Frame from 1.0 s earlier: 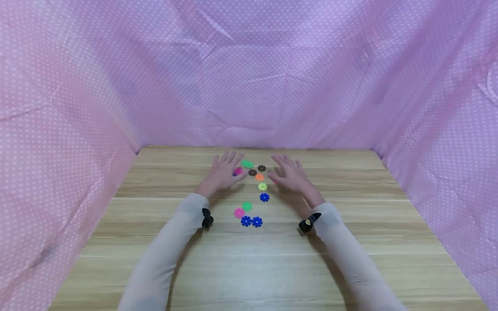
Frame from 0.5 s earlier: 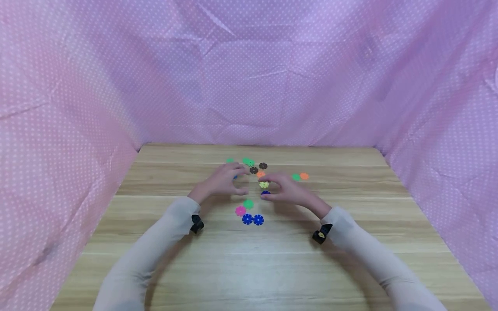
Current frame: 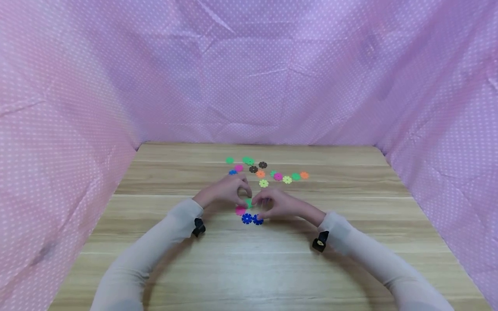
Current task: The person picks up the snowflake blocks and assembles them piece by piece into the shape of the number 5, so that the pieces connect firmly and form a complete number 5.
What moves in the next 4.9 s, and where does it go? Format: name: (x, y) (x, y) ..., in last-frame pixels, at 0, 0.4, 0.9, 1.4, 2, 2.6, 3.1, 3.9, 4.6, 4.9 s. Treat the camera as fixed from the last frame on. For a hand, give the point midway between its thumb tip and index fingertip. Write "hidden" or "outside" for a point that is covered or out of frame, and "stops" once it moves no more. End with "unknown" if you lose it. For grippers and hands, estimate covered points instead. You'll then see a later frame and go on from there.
green snowflake block: (249, 203) (250, 200) (248, 193) (248, 191) (249, 181) (252, 159) (256, 155) (256, 148) stops
blue snowflake block: (258, 219) (257, 218) (258, 214) (260, 209) (263, 193) (268, 156) (267, 152) (265, 149) stops
left hand: (248, 205) (249, 202) (248, 197) (247, 193) (249, 182) (250, 157) (252, 153) (253, 145) stops
right hand: (253, 215) (253, 220) (254, 216) (255, 212) (261, 193) (267, 155) (267, 151) (264, 147) stops

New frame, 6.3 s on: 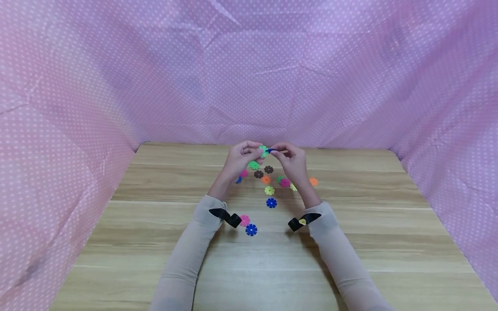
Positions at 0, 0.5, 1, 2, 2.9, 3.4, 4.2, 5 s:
blue snowflake block: (272, 203) (272, 203) (272, 203) (272, 204) (278, 162) (276, 152) stops
right hand: (270, 150) (271, 151) (269, 154) (268, 207) (277, 161) (276, 150) stops

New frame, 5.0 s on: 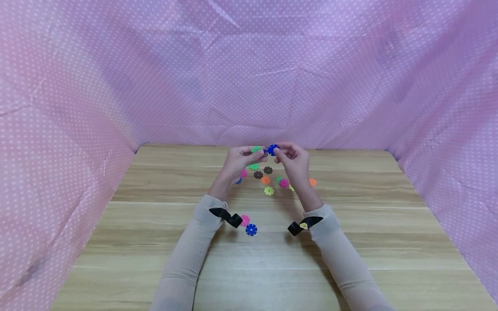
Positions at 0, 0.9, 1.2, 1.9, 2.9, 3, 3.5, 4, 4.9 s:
yellow snowflake block: (269, 191) (269, 191) (269, 191) (269, 191) (268, 191) (269, 192) (270, 193) (280, 155) (280, 148)
right hand: (274, 147) (275, 147) (276, 147) (274, 149) (267, 191) (266, 193) (269, 194) (280, 155) (281, 148)

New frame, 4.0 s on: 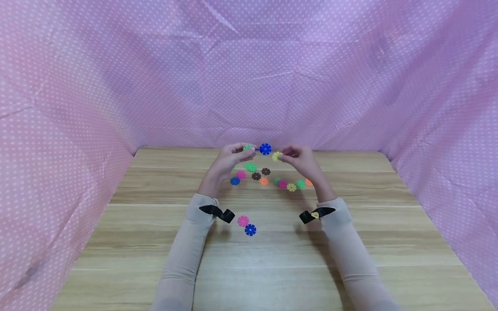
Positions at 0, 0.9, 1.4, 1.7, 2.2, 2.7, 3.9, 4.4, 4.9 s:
green snowflake block: (248, 148) (250, 150) (246, 154) (244, 155) (246, 154) (247, 156) (240, 151) (234, 150) (233, 150)
blue snowflake block: (265, 149) (268, 150) (263, 154) (261, 155) (264, 154) (265, 155) (257, 153) (249, 147) (247, 148)
yellow snowflake block: (277, 155) (278, 149) (272, 152) (269, 154) (271, 152) (271, 153) (265, 150) (258, 145) (256, 146)
left hand: (252, 151) (255, 153) (260, 152) (258, 155) (261, 154) (264, 153) (260, 149) (252, 145) (250, 145)
right hand: (277, 156) (278, 149) (273, 152) (270, 153) (272, 151) (272, 152) (268, 152) (251, 217) (247, 234)

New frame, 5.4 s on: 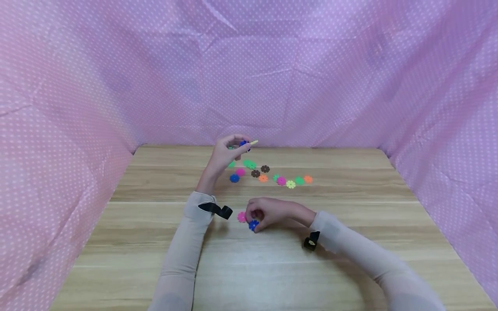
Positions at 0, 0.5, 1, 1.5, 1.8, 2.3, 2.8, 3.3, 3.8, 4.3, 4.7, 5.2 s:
green snowflake block: (231, 148) hidden hidden hidden hidden hidden hidden hidden hidden hidden hidden (250, 170)
blue snowflake block: (246, 145) (246, 146) (247, 148) (248, 149) (249, 152) (251, 153) (252, 153) (251, 152) (251, 152) (250, 155) (254, 154) (260, 159)
yellow snowflake block: (254, 143) (253, 140) (254, 143) (256, 144) (256, 146) (259, 148) (261, 151) (262, 151) (261, 150) (260, 153) (264, 151) (268, 153)
blue snowflake block: (254, 225) (252, 220) (252, 220) (254, 212) (256, 183) (269, 150) (270, 149) (267, 148) (267, 147) (265, 151) (268, 147) (272, 147)
left hand: (248, 143) (247, 140) (248, 143) (249, 144) (250, 145) (252, 147) (255, 150) (256, 151) (256, 150) (256, 154) (259, 151) (267, 152)
right hand: (250, 230) (249, 224) (250, 223) (250, 214) (254, 184) (269, 147) (270, 147) (268, 146) (267, 146) (265, 149) (269, 146) (272, 143)

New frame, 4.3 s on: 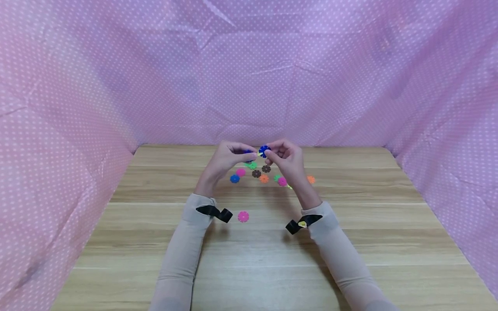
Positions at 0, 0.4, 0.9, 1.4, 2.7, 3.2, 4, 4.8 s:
green snowflake block: hidden hidden (250, 171) (245, 162) (238, 163) (241, 184) stops
blue snowflake block: hidden hidden hidden hidden (240, 156) (242, 177) hidden hidden
blue snowflake block: (249, 155) (254, 154) (260, 159) (252, 149) (242, 148) (244, 169) (245, 166) (243, 165)
yellow snowflake block: (260, 154) (264, 152) (268, 153) (257, 140) (245, 140) (246, 162) (246, 159) (244, 158)
blue snowflake block: (265, 151) (268, 147) (272, 147) (260, 134) (248, 134) (247, 156) (246, 152) (246, 150)
pink snowflake block: (244, 216) (244, 216) (244, 216) (244, 216) (250, 217) (260, 193) (254, 182) (251, 183)
left hand: (255, 154) (259, 151) (267, 152) (255, 140) (242, 146) (244, 167) (245, 163) (245, 161)
right hand: (265, 149) (269, 146) (272, 143) (269, 153) (246, 220) (255, 196) (252, 184) (246, 185)

